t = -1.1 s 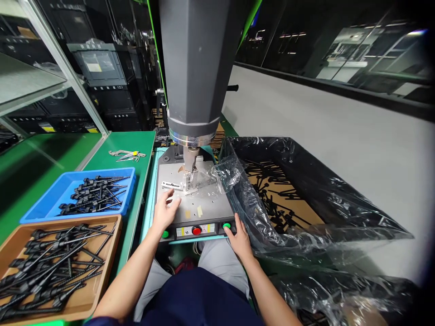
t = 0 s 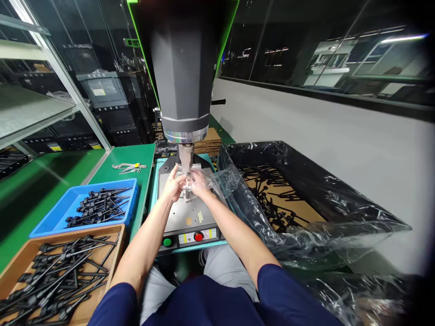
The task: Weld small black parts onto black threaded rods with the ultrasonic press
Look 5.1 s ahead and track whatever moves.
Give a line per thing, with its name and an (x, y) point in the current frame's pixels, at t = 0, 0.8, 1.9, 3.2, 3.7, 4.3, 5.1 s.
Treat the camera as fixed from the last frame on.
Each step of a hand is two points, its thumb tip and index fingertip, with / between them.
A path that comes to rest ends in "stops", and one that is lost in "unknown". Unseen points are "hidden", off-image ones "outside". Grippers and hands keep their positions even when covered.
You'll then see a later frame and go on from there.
clear plastic film sheet: (203, 182) (191, 183) stops
black threaded rod: hidden hidden hidden hidden (285, 288) (191, 240) (195, 238)
small black cap: hidden hidden hidden (119, 273) (186, 225) (182, 234) (188, 229)
left hand: (187, 176)/(177, 165) (170, 190)/(162, 185) (146, 239)/(144, 233) (117, 275)/(114, 265) (187, 230)/(185, 222) (184, 242)/(184, 231) (186, 229)/(190, 223)
right hand: (188, 178)/(187, 172) (186, 214)/(187, 206) (224, 210)/(224, 209) unknown

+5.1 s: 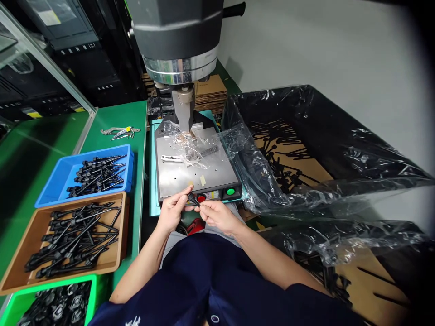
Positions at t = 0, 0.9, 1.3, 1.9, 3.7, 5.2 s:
clear plastic film sheet: (190, 147) (190, 147) (190, 147) (188, 147) (204, 147) (203, 152)
black threaded rod: (197, 204) (201, 213) (208, 217) (217, 171) (188, 140) (187, 139)
small black cap: (190, 196) (191, 194) (204, 195) (218, 161) hidden hidden
left hand: (187, 197)/(191, 189) (189, 194)/(194, 189) (202, 199)/(205, 193) (173, 136)/(170, 137) (191, 142)/(179, 134) (172, 202)/(158, 192)
right hand: (199, 206)/(203, 217) (199, 209)/(196, 214) (203, 198)/(200, 202) (218, 159)/(216, 159) (187, 137)/(184, 134) (228, 192)/(235, 178)

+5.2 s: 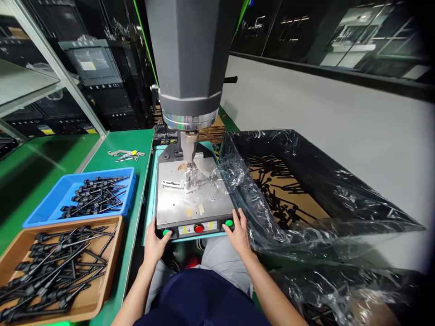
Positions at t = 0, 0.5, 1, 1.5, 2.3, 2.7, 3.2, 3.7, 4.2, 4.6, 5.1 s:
clear plastic film sheet: (203, 179) (200, 180) (197, 176) (194, 176) (200, 181) stops
left hand: (168, 231)/(155, 217) (187, 169)/(182, 166) (180, 164)/(176, 167) (176, 161)/(174, 165) (163, 232)/(152, 222) (162, 232)/(157, 223) (164, 233)/(157, 222) (164, 234)/(157, 223) (164, 234)/(157, 223) (165, 226)/(157, 215) (192, 187)/(182, 178)

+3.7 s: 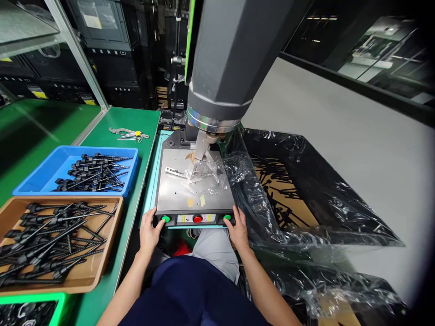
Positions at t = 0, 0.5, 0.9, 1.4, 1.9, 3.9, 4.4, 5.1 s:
clear plastic film sheet: (207, 173) (207, 173) (207, 173) (211, 171) (218, 173) (212, 179) (204, 180) (204, 180)
black threaded rod: (199, 157) (199, 157) (199, 157) (199, 157) (199, 157) (193, 174) (176, 188) (166, 198)
small black cap: hidden hidden hidden hidden (200, 155) hidden (177, 184) (165, 200)
left hand: (163, 219)/(156, 208) (162, 219)/(156, 207) (166, 212)/(159, 200) (198, 177)/(188, 167) (224, 186)/(229, 171) (196, 187)/(191, 173) (172, 203)/(174, 200) (168, 204)/(169, 206)
right hand: (227, 218)/(233, 206) (226, 218)/(233, 205) (227, 219)/(234, 206) (228, 219)/(234, 206) (213, 213)/(207, 209) (182, 180)/(179, 177) (174, 190)/(176, 179) (162, 206)/(166, 197)

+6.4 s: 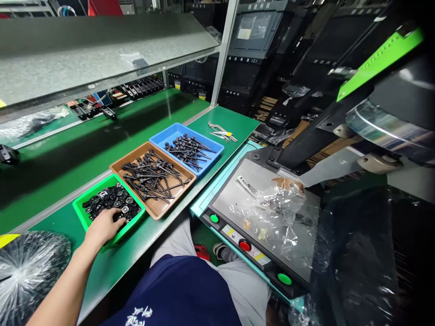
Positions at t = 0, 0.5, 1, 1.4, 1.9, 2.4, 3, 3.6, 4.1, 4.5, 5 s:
clear plastic film sheet: (282, 213) (282, 213) (282, 213) (282, 213) (282, 213) (282, 213) (282, 213) (289, 201) (292, 226) (295, 240) (290, 235)
black threaded rod: hidden hidden hidden outside (313, 258) (283, 247) (272, 235) (361, 277) (343, 199) (305, 190) (300, 184)
small black cap: hidden hidden (202, 214) (274, 229) (277, 237) (278, 235) (272, 216) (382, 267) (362, 198) (312, 187) (305, 183)

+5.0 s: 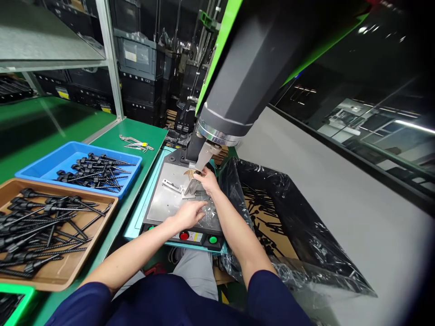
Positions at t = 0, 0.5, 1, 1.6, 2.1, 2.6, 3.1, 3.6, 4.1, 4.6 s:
clear plastic film sheet: (206, 210) (205, 204) (202, 197) (197, 195) (199, 189) (194, 182) (192, 177) (190, 177) (193, 178) (194, 185)
left hand: (202, 214)/(208, 204) (202, 211)/(206, 200) (197, 185)/(197, 174) (194, 188)/(197, 176) (187, 180)/(185, 175) (187, 161)/(183, 166) (183, 154)/(177, 160) (184, 157)/(178, 161) (191, 171)/(191, 159) (196, 180)/(199, 170)
right hand: (194, 175)/(195, 171) (195, 172)/(194, 170) (208, 183)/(204, 174) (204, 191)/(196, 183) (213, 185)/(213, 185) (213, 167)/(215, 174) (209, 166)/(211, 171) (207, 167)/(211, 172) (206, 171)/(206, 162) (198, 181)/(199, 167)

